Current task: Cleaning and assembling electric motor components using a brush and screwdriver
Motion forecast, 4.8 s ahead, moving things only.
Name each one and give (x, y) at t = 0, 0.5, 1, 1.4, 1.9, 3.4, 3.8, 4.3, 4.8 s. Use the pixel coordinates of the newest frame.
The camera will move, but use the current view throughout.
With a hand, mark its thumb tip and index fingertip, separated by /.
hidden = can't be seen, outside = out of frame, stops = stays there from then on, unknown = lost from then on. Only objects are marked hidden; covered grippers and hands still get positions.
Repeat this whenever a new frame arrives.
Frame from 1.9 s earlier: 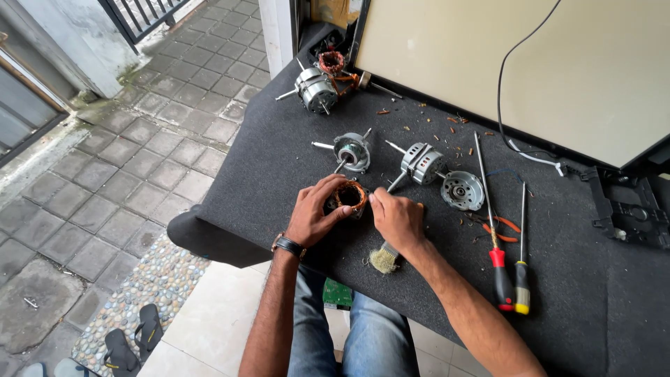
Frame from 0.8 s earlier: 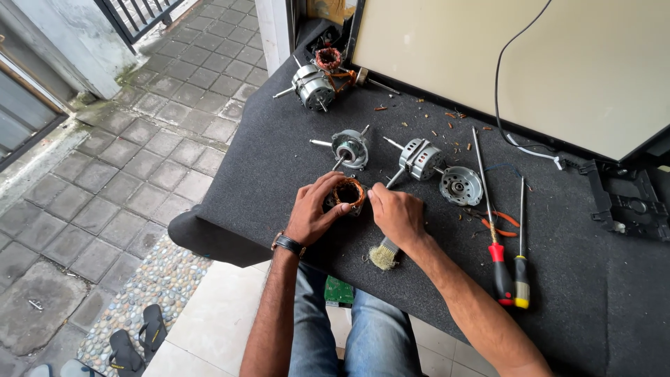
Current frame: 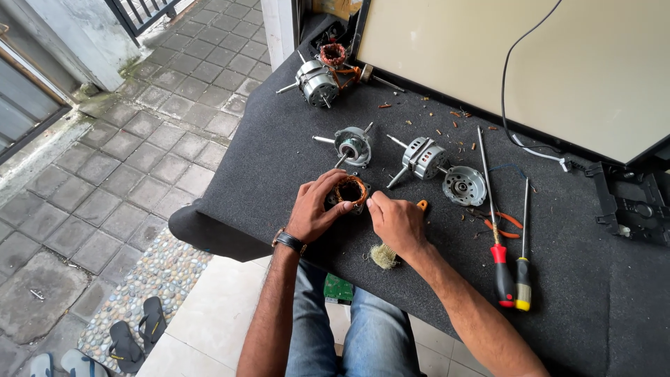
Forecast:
small cutter blade: (368, 199) (368, 196) (369, 196) (367, 201) (368, 200) (379, 188) (370, 197) (371, 199) (370, 192)
right hand: (370, 201)/(379, 210) (370, 198)/(380, 207) (371, 198)/(381, 208) (370, 202)/(379, 212) (369, 202)/(378, 213) (382, 194)/(386, 200) (374, 198)/(381, 211) stops

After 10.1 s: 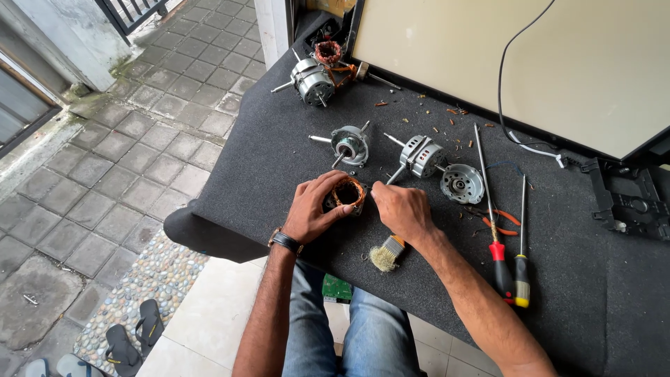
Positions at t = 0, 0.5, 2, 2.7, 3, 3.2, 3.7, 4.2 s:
left hand: (354, 210)/(347, 175) (355, 210)/(348, 175) (355, 210)/(349, 176) (356, 209)/(348, 175) (356, 210)/(348, 174) (355, 209)/(348, 174) (356, 224)/(345, 175) (331, 184)/(335, 197)

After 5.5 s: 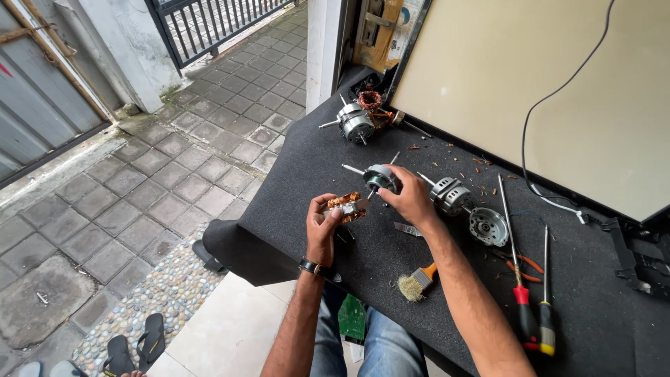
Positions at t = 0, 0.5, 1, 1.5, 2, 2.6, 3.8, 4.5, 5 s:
copper-wound stator: (344, 207) (346, 215) (351, 217) (342, 213) (344, 218) (342, 219) (363, 189) (365, 192) (361, 195)
motor housing with rotor shaft: (381, 180) (381, 185) (360, 200) (353, 198) (361, 203) (363, 200) (383, 190) (376, 187) (374, 188)
left hand: (336, 210)/(333, 196) (332, 205)/(346, 196) (340, 208)/(343, 200) (328, 202)/(328, 196) (334, 201)/(341, 202) (330, 198)/(336, 204) (375, 201)/(342, 181) (389, 212)/(354, 175) (384, 213)/(348, 175)
right hand: (381, 192)/(384, 169) (379, 194)/(389, 168) (374, 207)/(360, 185) (361, 207)/(358, 189) (364, 214)/(366, 193) (362, 215)/(369, 192) (381, 196)/(393, 192) (391, 191)/(385, 186) (384, 200)/(383, 189)

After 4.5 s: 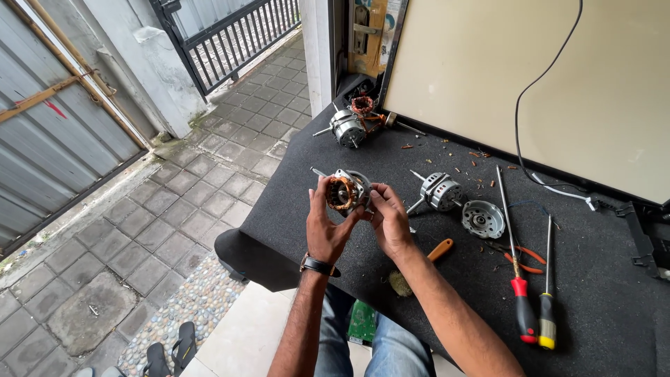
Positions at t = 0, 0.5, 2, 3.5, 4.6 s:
copper-wound stator: (341, 193) (338, 195) (353, 200) (347, 213) (352, 217)
motor housing with rotor shaft: (356, 187) (350, 188) (359, 186) (352, 201) (353, 205)
round metal motor end cover: (483, 220) (483, 220) (483, 220) (481, 218) (384, 235)
left hand: (366, 209)/(330, 177) (361, 211)/(325, 177) (371, 217)/(342, 180) (336, 200)/(341, 195) (346, 208)/(346, 198)
right hand: (371, 190)/(367, 186) (361, 199)/(362, 188) (373, 193)/(369, 192) (437, 215)/(443, 205) (385, 240)/(385, 213)

